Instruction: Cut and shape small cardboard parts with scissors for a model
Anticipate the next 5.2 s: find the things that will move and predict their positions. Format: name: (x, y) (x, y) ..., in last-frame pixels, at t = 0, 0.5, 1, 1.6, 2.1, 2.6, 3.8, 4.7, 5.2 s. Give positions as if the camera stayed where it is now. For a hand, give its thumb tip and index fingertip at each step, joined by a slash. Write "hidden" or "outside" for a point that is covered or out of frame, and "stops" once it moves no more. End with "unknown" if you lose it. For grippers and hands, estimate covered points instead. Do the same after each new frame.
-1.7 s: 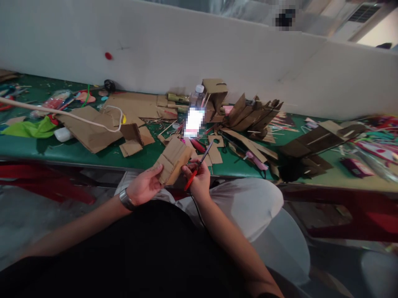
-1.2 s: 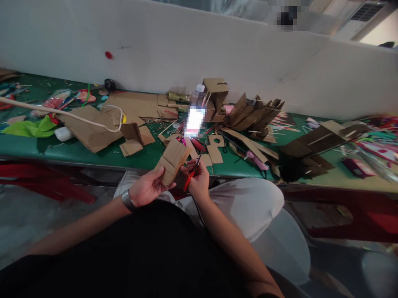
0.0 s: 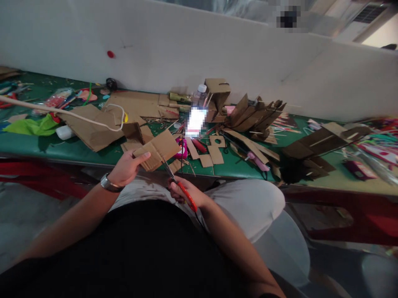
red-handled scissors: (177, 183) (178, 180) (178, 175) (178, 178) (177, 178) stops
small creased cardboard piece: (148, 157) (153, 160) (156, 161) (156, 162) (154, 160) (149, 156) stops
plain cardboard square: (166, 145) (171, 148) (174, 149) (176, 150) (174, 151) (170, 146) stops
left hand: (153, 153)/(154, 150) (157, 159)/(159, 155) (160, 159)/(163, 157) (163, 159)/(161, 158) (159, 157)/(160, 154) (156, 154)/(155, 151) (152, 153)/(148, 144) stops
right hand: (170, 183)/(173, 187) (171, 181)/(173, 185) (174, 174)/(170, 184) (171, 177)/(174, 185) (167, 181)/(170, 183) (168, 181)/(167, 173) (173, 178)/(167, 174) stops

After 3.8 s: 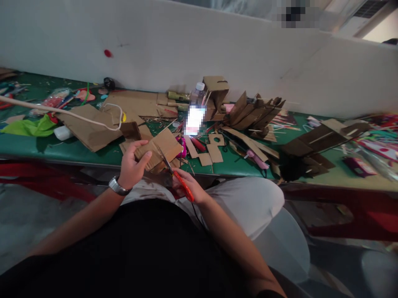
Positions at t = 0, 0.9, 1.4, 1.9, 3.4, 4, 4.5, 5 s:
red-handled scissors: (175, 174) (174, 173) (174, 174) (174, 174) (176, 175) (176, 173) (172, 161) (169, 152)
small creased cardboard piece: (149, 155) (148, 155) (149, 156) (150, 157) (154, 155) (156, 158) (154, 148) (152, 140)
plain cardboard square: (169, 145) (168, 145) (169, 146) (169, 145) (175, 148) (177, 151) (173, 142) (169, 133)
left hand: (150, 152)/(147, 143) (152, 152)/(146, 143) (153, 154)/(147, 145) (153, 153)/(148, 145) (158, 151)/(153, 144) (160, 154)/(156, 147) (159, 145)/(155, 138) (155, 136)/(152, 132)
right hand: (172, 177)/(166, 174) (171, 177)/(165, 174) (172, 178)/(165, 175) (171, 177)/(163, 173) (170, 175)/(172, 178) (170, 173)/(173, 179) (167, 156)/(168, 162) (161, 148)/(166, 154)

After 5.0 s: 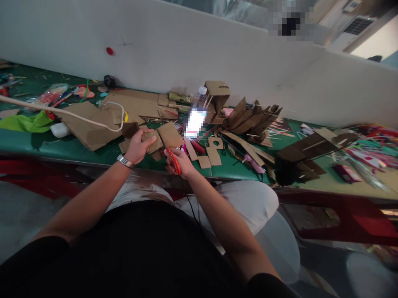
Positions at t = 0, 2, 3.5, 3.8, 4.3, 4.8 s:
red-handled scissors: (170, 154) (170, 155) (183, 153) (183, 153) (182, 154) hidden
plain cardboard square: (170, 135) (173, 138) (166, 156) (166, 157) (166, 158) (154, 161)
left hand: (156, 138)/(153, 133) (158, 140)/(155, 133) (166, 171)/(160, 148) (164, 170)/(160, 149) (165, 173)/(162, 149) (153, 176)/(148, 154)
right hand: (162, 150)/(166, 156) (160, 147)/(163, 156) (169, 162)/(168, 147) (169, 165)/(169, 147) (168, 170)/(171, 148) unknown

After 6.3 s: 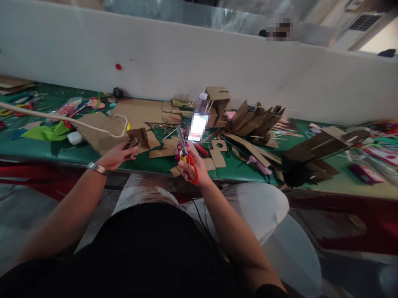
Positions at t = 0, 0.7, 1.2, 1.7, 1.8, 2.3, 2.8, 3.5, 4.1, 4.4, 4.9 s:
red-handled scissors: (187, 156) (193, 154) (194, 154) (191, 157) (191, 157) (191, 157) (189, 158) (213, 148) (205, 151) (196, 156) (198, 153)
small creased cardboard piece: hidden hidden hidden hidden hidden hidden hidden (195, 148) (188, 154) (181, 161) (179, 162)
plain cardboard square: (132, 147) (137, 144) (140, 147) (139, 147) (139, 147) (138, 146) (141, 151) (137, 149) stops
long cardboard strip: (162, 152) (162, 152) (162, 152) (162, 152) (162, 152) (162, 152) (162, 152) (165, 152) (170, 167) (169, 173) (172, 176)
left hand: (139, 148)/(139, 147) (142, 152)/(134, 139) (142, 155)/(138, 140) (143, 156)/(135, 140) (142, 155)/(133, 139) (142, 152)/(135, 138) (148, 159)/(138, 143) (164, 157)/(161, 140) (158, 165)/(167, 161) (156, 169)/(166, 169) (159, 175)/(167, 172)
right hand: (178, 161)/(180, 150) (186, 149)/(184, 150) (188, 149)/(186, 153) (181, 154)/(184, 153) (181, 153)/(184, 153) (181, 154)/(184, 152) (178, 156)/(185, 155) (204, 145)/(210, 143) (194, 150)/(200, 145) (185, 155)/(191, 148) (185, 153)/(194, 145)

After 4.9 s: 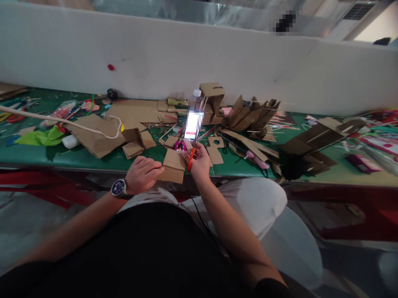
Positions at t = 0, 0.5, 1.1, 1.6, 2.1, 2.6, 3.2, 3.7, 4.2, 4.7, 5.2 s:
red-handled scissors: (193, 151) (194, 154) (192, 157) (195, 153) (203, 148) (195, 152) (194, 154) (193, 156) (192, 155) (187, 156) (201, 150)
small creased cardboard piece: (175, 161) (174, 166) (169, 168) (171, 165) (179, 155) (171, 160) (169, 162) (168, 162) (169, 162) (164, 164) (177, 153)
long cardboard strip: (169, 175) (169, 180) (166, 179) (164, 183) (164, 173) (146, 172) (143, 176) (144, 178) (146, 176) (142, 175) (142, 173)
left hand: (156, 174)/(164, 171) (165, 172)/(165, 151) (163, 174)/(165, 158) (166, 179)/(165, 158) (158, 181)/(162, 161) (163, 170)/(164, 159) (161, 172)/(165, 164) (161, 173)/(166, 161) (163, 172)/(162, 159) (157, 170)/(157, 162) (156, 169)/(157, 164)
right hand: (180, 151)/(190, 143) (178, 157)/(188, 146) (174, 165)/(185, 151) (177, 160)/(187, 147) (189, 150)/(199, 142) (179, 158)/(190, 145) (177, 159)/(189, 147) (177, 159)/(189, 148) (176, 158)/(189, 147) (171, 163)/(182, 150) (187, 151)/(198, 143)

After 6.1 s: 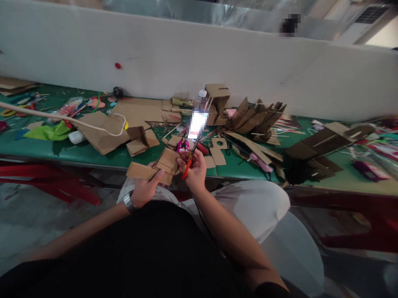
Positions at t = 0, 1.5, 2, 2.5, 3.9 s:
red-handled scissors: (190, 157) (180, 162) (175, 168) (181, 163) (176, 168)
small creased cardboard piece: (168, 161) (164, 167) (160, 168) (158, 166) (155, 166)
long cardboard strip: (148, 174) hidden (142, 160) (142, 154) (157, 151)
right hand: (176, 159)/(188, 150) (168, 168)/(174, 158) (164, 173)/(169, 162) (171, 164)/(175, 159) (166, 170)/(171, 163)

